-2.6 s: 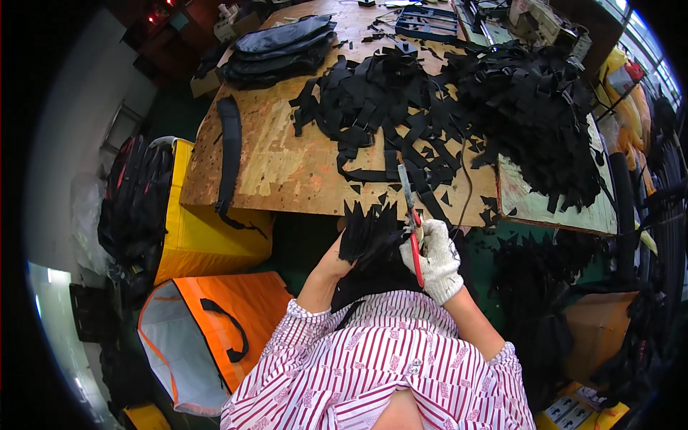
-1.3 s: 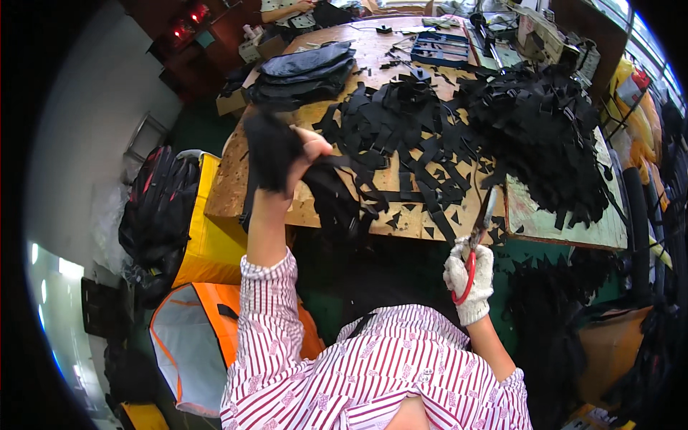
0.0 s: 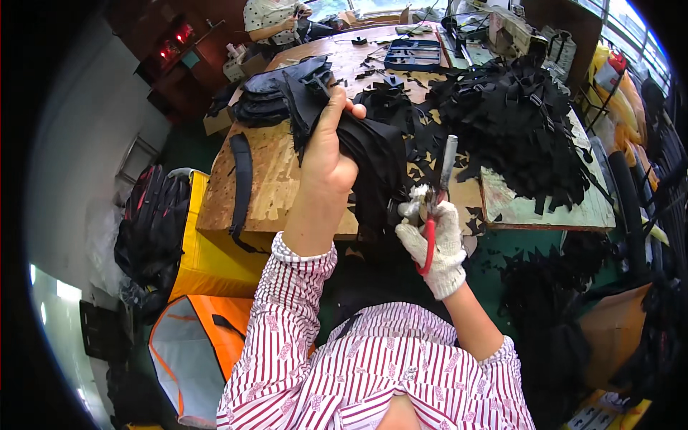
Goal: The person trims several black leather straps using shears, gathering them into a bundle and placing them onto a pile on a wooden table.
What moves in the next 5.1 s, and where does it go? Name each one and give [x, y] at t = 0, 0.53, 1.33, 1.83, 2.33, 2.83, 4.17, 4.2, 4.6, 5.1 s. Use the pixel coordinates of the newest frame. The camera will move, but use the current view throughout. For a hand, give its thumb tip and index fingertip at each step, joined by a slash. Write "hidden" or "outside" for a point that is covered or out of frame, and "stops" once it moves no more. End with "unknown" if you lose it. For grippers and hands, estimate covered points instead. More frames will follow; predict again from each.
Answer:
red-handled shears: [437, 199] [403, 188] [396, 208] [415, 214] [427, 194] [416, 189] [440, 190] [437, 190] [417, 190] [421, 195]
bundle of black straps: [360, 140] [356, 150] [348, 148] [334, 150] [355, 166] [362, 170] [358, 171] [357, 172] [353, 168] [358, 169]
left hand: [334, 89]/[339, 101] [342, 104]/[346, 117] [302, 104]/[311, 121] [287, 105]/[296, 120] [319, 116]/[326, 136] [330, 121]/[336, 140] [320, 127]/[329, 140] [318, 127]/[326, 140] [312, 127]/[321, 140] [319, 126]/[326, 138]
right hand: [401, 230]/[422, 202] [375, 225]/[404, 192] [388, 235]/[402, 209] [399, 243]/[416, 224] [402, 219]/[422, 200] [388, 228]/[407, 203] [406, 230]/[415, 197] [403, 232]/[414, 196] [393, 230]/[406, 204] [401, 237]/[397, 204]

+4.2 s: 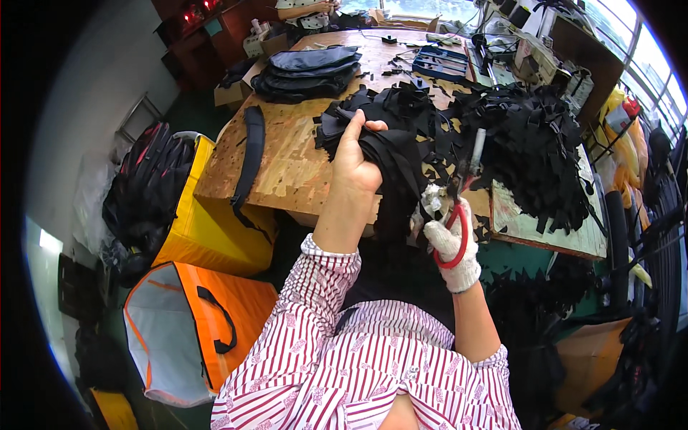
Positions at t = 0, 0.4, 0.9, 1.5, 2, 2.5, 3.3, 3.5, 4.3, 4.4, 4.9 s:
red-handled shears: [462, 191] [444, 187] [449, 192] [464, 192] [471, 199] [439, 196] [441, 193] [433, 192] [438, 205] [444, 205] [441, 222]
bundle of black straps: [388, 159] [384, 155] [388, 157] [388, 162] [379, 164] [387, 164] [399, 156] [404, 156] [392, 165] [392, 165] [387, 171]
left hand: [358, 107]/[364, 122] [352, 106]/[358, 121] [358, 107]/[362, 120] [360, 111]/[361, 127] [348, 114]/[351, 129] [358, 113]/[360, 128] [366, 113]/[372, 129] [371, 111]/[377, 131] [358, 121]/[362, 139] [354, 122]/[359, 140] [349, 124]/[354, 142]
right hand: [425, 225]/[438, 193] [415, 222]/[429, 200] [424, 229]/[422, 198] [450, 208]/[437, 195] [443, 212]/[447, 204] [412, 218]/[432, 204] [399, 219]/[421, 197] [390, 220]/[418, 200] [402, 228]/[425, 208] [407, 228]/[430, 208] [410, 241]/[434, 215]

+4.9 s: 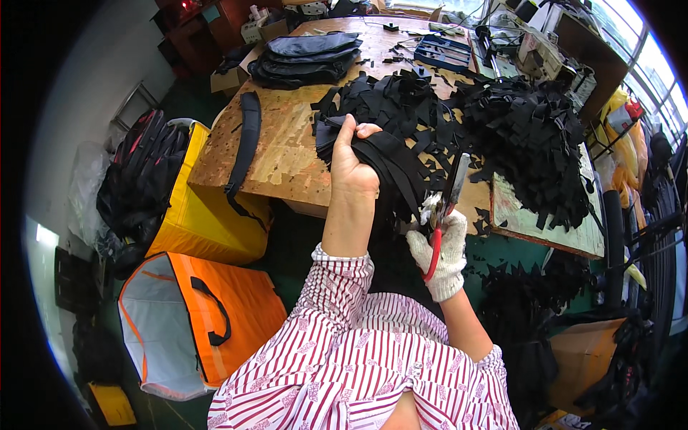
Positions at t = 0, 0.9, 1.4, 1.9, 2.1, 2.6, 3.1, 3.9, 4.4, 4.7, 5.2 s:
red-handled shears: [442, 215] [456, 226] [460, 249] [460, 250] [455, 246] [497, 233] [493, 252] [498, 259] [515, 280] [525, 287] [526, 284]
bundle of black straps: [387, 161] [386, 163] [382, 161] [368, 154] [366, 149] [441, 225] [424, 167] [405, 130] [472, 110] [512, 108] [575, 85]
left hand: [348, 112]/[353, 130] [350, 112]/[353, 130] [344, 106]/[348, 126] [328, 102]/[335, 120] [363, 107]/[364, 128] [468, 249]/[468, 248] [430, 175]/[435, 151] [426, 92]/[424, 93] [496, 80]/[484, 72] [527, 55]/[518, 62] [601, 44]/[590, 45]
right hand: [409, 234]/[435, 208] [414, 238]/[446, 217] [423, 255]/[450, 232] [425, 261]/[448, 240] [426, 260]/[448, 243] [465, 258]/[470, 256] [475, 253]/[477, 252] [478, 259]/[480, 257] [500, 272]/[503, 269] [512, 277]/[515, 276] [512, 275]/[517, 276]

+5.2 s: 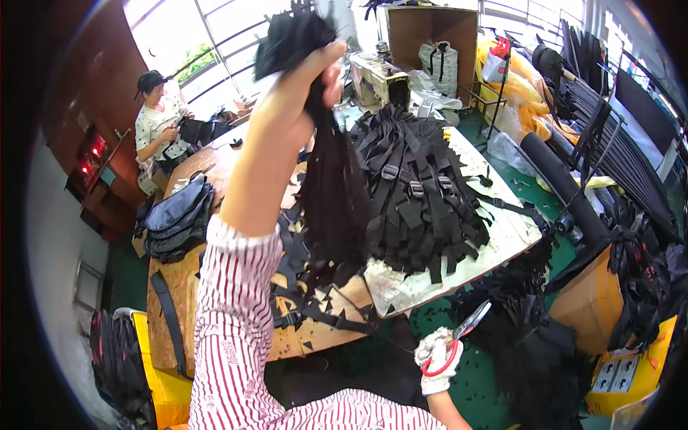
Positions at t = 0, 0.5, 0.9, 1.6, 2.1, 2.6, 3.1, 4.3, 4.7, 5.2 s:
red-handled shears: [456, 335] [457, 326] [461, 332] [449, 331] [413, 345] [401, 349] [395, 353] [333, 363] stops
bundle of black straps: [328, 156] [411, 163] [410, 163] [373, 173] hidden hidden hidden hidden hidden hidden
black strap with triangular tab: hidden hidden hidden hidden [308, 293] [292, 303] [267, 325] [294, 347] [307, 354] [311, 353]
left hand: [342, 48]/[330, 67] [404, 137]/[392, 113] [403, 135]/[389, 117] [300, 176]/[299, 170] [302, 256]/[293, 240] [282, 272]/[276, 258] [249, 316]/[254, 307] [283, 348]/[283, 346] [297, 354]/[297, 354] [302, 354]/[300, 354]
right hand: [435, 338]/[442, 334] [440, 326]/[440, 325] [443, 332]/[443, 330] [430, 336]/[437, 326] [389, 354]/[400, 344] [381, 357]/[385, 351] [373, 365]/[379, 357] [334, 387]/[341, 363] [330, 387]/[340, 360] [336, 385]/[343, 368]

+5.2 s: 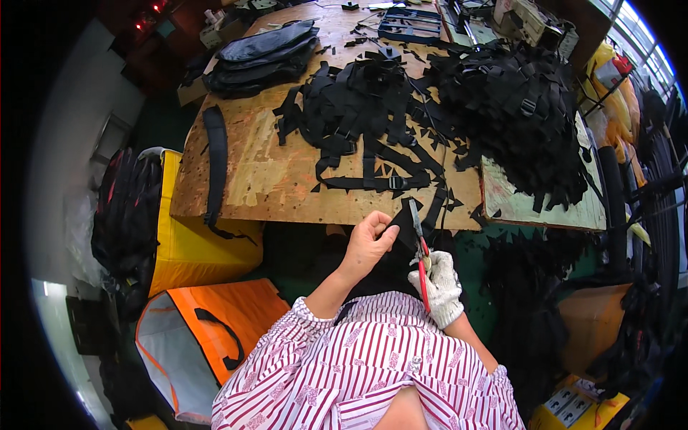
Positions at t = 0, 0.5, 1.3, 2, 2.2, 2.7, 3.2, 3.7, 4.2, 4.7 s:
red-handled shears: [421, 245] [424, 248] [449, 239] [441, 240] [442, 242] [445, 238] [444, 241] [443, 241] [460, 224] [445, 219]
black strap with triangular tab: [407, 228] [409, 235] [397, 239] [341, 214] [355, 212] [359, 213] [355, 217] [345, 160] [376, 221] [380, 239]
black strap with triangular tab: hidden hidden hidden hidden [404, 152] [408, 145] [408, 149] [394, 137] [401, 200] [407, 220]
left hand: [397, 226]/[392, 226] [402, 236]/[396, 233] [388, 231]/[386, 230] [358, 161]/[357, 147] [391, 153]/[393, 138] [392, 140]/[397, 134] [394, 146]/[400, 142] [372, 142]/[374, 135] [403, 213]/[407, 214] [402, 232]/[404, 233]
right hand: [413, 273]/[427, 257] [414, 274]/[427, 259] [434, 260]/[442, 252] [428, 265]/[436, 255] [428, 266]/[437, 257] [434, 260]/[442, 254] [432, 262]/[440, 256] [431, 265]/[438, 258] [431, 247]/[451, 231] [417, 243]/[440, 228]

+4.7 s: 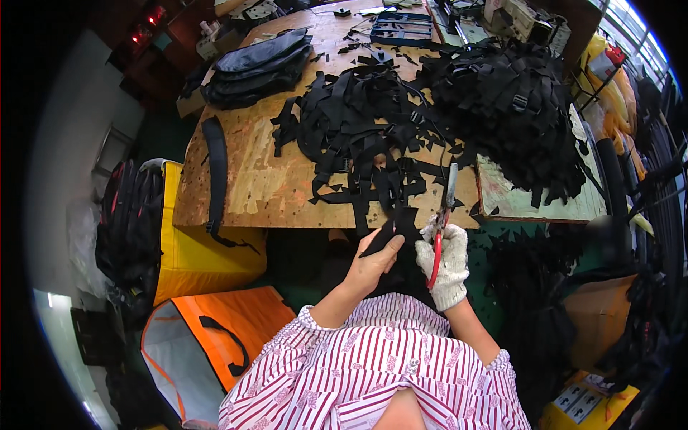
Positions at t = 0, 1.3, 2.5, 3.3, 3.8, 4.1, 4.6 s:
red-handled shears: [443, 218] [415, 247] [435, 235] [432, 238] stops
black strap with triangular tab: [380, 240] [365, 231] [350, 232] [360, 227] [371, 232] [348, 223] [283, 216]
black strap with triangular tab: [405, 220] [392, 218] [385, 222] [392, 212] [390, 215] [370, 203] [316, 204]
left hand: [401, 233]/[403, 233] [388, 222]/[389, 229] [374, 227]/[369, 223] [383, 224]/[387, 222] [396, 225]/[393, 225] [375, 217]/[373, 211] [308, 196]/[305, 189]
right hand: [416, 243]/[439, 227] [405, 275]/[423, 251] [422, 259]/[435, 251] [419, 264]/[431, 254] stops

